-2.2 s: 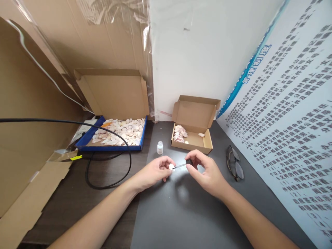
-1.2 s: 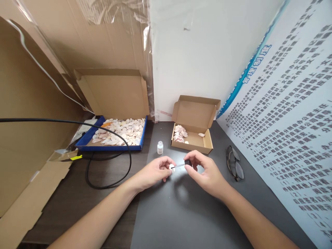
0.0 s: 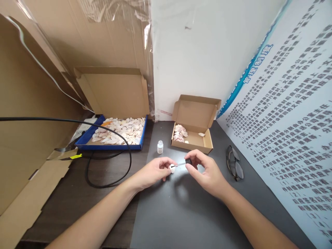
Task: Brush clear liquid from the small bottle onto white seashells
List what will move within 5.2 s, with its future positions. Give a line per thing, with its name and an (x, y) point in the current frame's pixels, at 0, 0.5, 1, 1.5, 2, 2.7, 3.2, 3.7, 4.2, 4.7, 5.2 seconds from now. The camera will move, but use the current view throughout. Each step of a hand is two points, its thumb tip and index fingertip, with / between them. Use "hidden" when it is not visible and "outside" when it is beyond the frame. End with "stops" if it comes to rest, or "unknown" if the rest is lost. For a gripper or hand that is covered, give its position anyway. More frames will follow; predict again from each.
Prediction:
left hand: (176, 171)/(178, 168) (178, 169)/(179, 169) (176, 167)/(174, 165) (177, 166)/(171, 169) stops

